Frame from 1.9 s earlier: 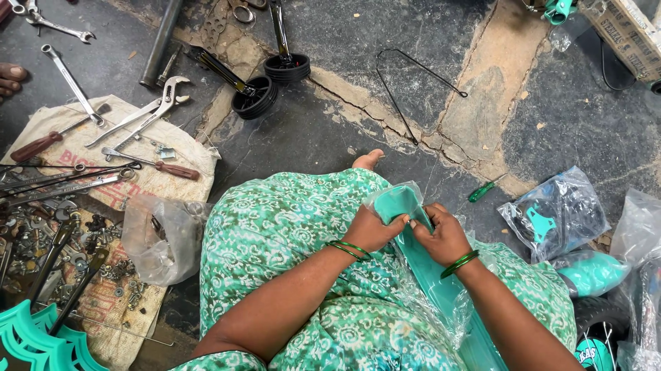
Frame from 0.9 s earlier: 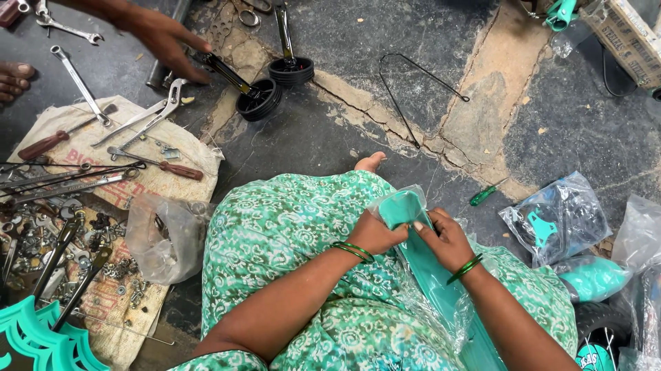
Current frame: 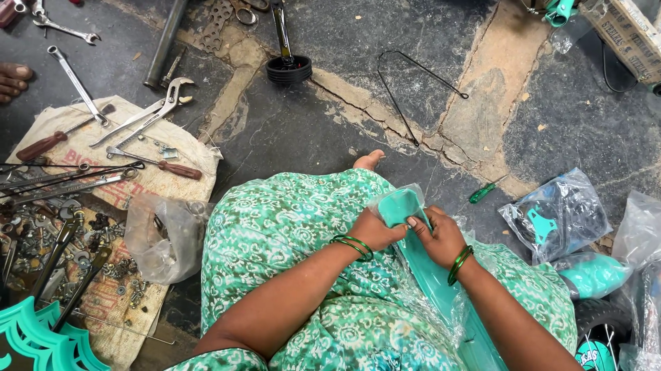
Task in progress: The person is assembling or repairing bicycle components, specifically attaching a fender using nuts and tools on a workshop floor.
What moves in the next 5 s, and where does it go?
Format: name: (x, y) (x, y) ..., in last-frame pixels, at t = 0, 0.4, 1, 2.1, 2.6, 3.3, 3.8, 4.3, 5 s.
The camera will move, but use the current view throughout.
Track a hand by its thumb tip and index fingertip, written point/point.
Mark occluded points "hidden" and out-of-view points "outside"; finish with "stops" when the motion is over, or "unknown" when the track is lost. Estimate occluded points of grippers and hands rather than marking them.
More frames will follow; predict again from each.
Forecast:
teal fender in plastic wrap: (443, 289) (440, 283) (430, 261) (435, 276) (439, 295) (454, 242) (447, 235) (462, 259) (455, 253)
black wire fender stay: (400, 79) (400, 79) (400, 79) (400, 79) (400, 79) (411, 236) (448, 242) (489, 249) (430, 249)
left hand: (407, 228)/(403, 214) (402, 222)/(397, 218) (395, 206)/(387, 162) (396, 203)/(388, 209) (398, 204)/(386, 186) (370, 195)/(369, 194) (372, 195)/(371, 199) (372, 204)/(378, 159) (382, 194)/(384, 200)
right hand: (409, 222)/(415, 222) (412, 226)/(405, 222) (422, 150)/(427, 145) unknown

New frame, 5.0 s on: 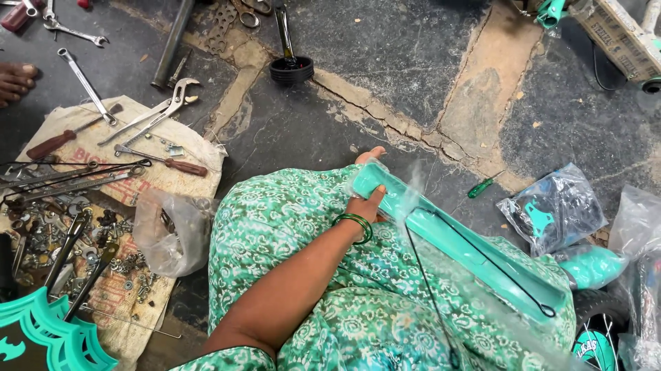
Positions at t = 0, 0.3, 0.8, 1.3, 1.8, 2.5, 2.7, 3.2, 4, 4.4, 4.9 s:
teal fender in plastic wrap: (458, 243) (460, 242) (456, 238) (461, 244) (465, 243) (464, 229) (468, 229) (469, 234) (468, 271) (465, 271) (473, 275)
black wire fender stay: (434, 239) (434, 239) (434, 239) (421, 232) (418, 225) (432, 198) (433, 201) (433, 206) (429, 220) (434, 224) (432, 224)
left hand: (385, 187)/(387, 193) (386, 188)/(387, 195) (384, 186)/(383, 188) (389, 190)/(383, 179) (390, 196)/(386, 195) (388, 181)/(385, 175) (391, 179)/(391, 160) (395, 203)/(392, 161) (403, 207)/(401, 183) (408, 210)/(400, 193) (404, 211)/(400, 203)
right hand: (597, 368)/(586, 345) outside/(616, 352) (473, 295)/(479, 262) (408, 256)/(412, 238) (407, 259)/(400, 245) (429, 232)/(429, 217) (419, 235)/(420, 216) (400, 246)/(403, 223) (445, 192)/(437, 196) stops

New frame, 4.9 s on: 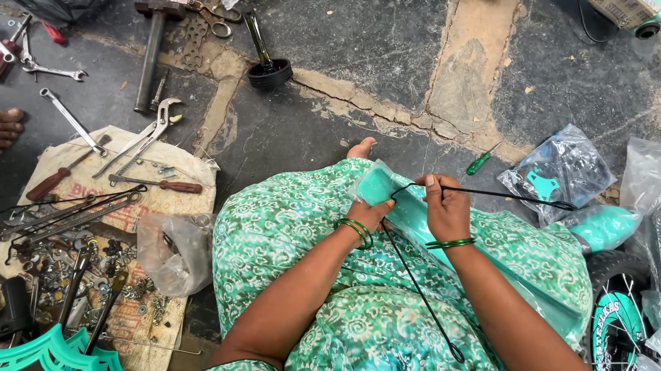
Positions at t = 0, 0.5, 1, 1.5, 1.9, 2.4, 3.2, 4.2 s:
left hand: (393, 202)/(389, 195) (389, 201)/(387, 195) (388, 202)/(388, 202) (388, 202)/(389, 203) (386, 203)/(388, 202) (383, 201)/(386, 203) stops
right hand: (430, 178)/(422, 183) (412, 207)/(414, 201) (402, 206)/(397, 198) (397, 208)/(394, 201) (397, 208)/(396, 199) (392, 210)/(397, 208) stops

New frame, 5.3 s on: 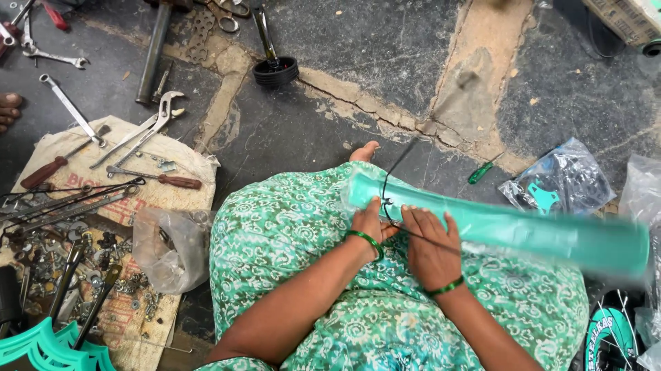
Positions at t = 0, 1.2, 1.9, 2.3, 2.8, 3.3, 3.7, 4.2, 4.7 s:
teal fender in plastic wrap: (491, 227) (383, 201) (393, 183) (389, 191) (375, 196) (363, 203) (355, 205) (366, 206) (375, 194)
black wire fender stay: (405, 188) (423, 222) (454, 224) (449, 214) (460, 221) (459, 219) (459, 221) (465, 232) (471, 230)
left hand: (377, 195)/(388, 203) (398, 269)/(401, 269) (406, 263)/(410, 262) (407, 263)/(406, 262) (445, 278)/(442, 188) (468, 257)/(462, 207) (472, 241)/(450, 227) (434, 275)/(427, 201) (402, 253)/(402, 252)
right hand: (412, 238)/(405, 208) (428, 260)/(419, 236) (429, 271)/(417, 260) (417, 257)/(472, 201) (416, 262)/(451, 202) (419, 257)/(441, 216) (419, 249)/(433, 229) (431, 262)/(441, 212) (429, 246)/(473, 200)

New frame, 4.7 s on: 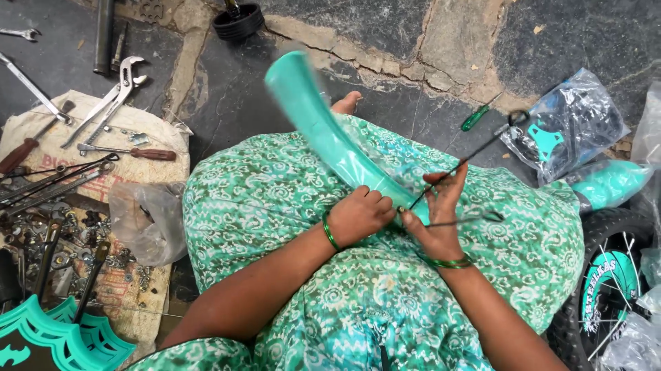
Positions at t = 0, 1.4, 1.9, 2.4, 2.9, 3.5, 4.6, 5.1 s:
teal fender in plastic wrap: (349, 161) (345, 162) (345, 150) (353, 155) (366, 149) (366, 152) (354, 156) (355, 160)
black wire fender stay: (449, 196) (439, 190) (442, 186) (445, 198) (473, 194) (476, 209) (475, 211) (482, 215)
left hand: (382, 221)/(382, 219) (391, 216)/(390, 215) (390, 214)/(394, 211) (390, 220)/(396, 214) (391, 222)/(391, 220) (399, 218)/(414, 215) (394, 227)/(403, 230) (394, 229)/(403, 231)
right hand: (404, 215)/(454, 162) (425, 231)/(462, 153) (429, 230)/(417, 221) (403, 235)/(408, 234) (419, 222)/(410, 212) (420, 220)/(413, 210) (413, 223)/(408, 216) (413, 224)/(409, 219)

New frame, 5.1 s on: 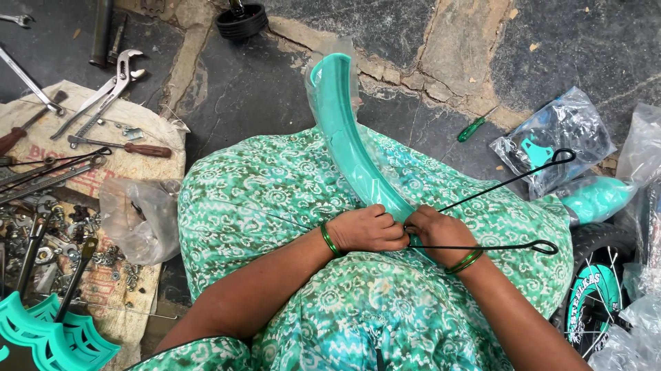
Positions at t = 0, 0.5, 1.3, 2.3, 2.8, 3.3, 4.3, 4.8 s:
teal fender in plastic wrap: (356, 165) (354, 173) (350, 149) (352, 181) (346, 189) (347, 192) stops
black wire fender stay: (480, 222) (439, 181) (360, 68) (395, 124) stops
green-handled screwdriver: (475, 127) (475, 127) (475, 144) (450, 202) (432, 223) (434, 221) stops
left hand: (394, 234)/(402, 236) (388, 222)/(406, 221) (381, 151)/(383, 143) (397, 163)/(396, 174) (395, 190)/(398, 190) (397, 190)/(403, 190) stops
right hand: (413, 229)/(408, 225) (461, 214)/(451, 201) (462, 146)/(474, 143) (445, 211)/(442, 189) (427, 235)/(430, 218) (432, 233)/(435, 216) (427, 229)/(431, 214) (431, 230)/(437, 215)

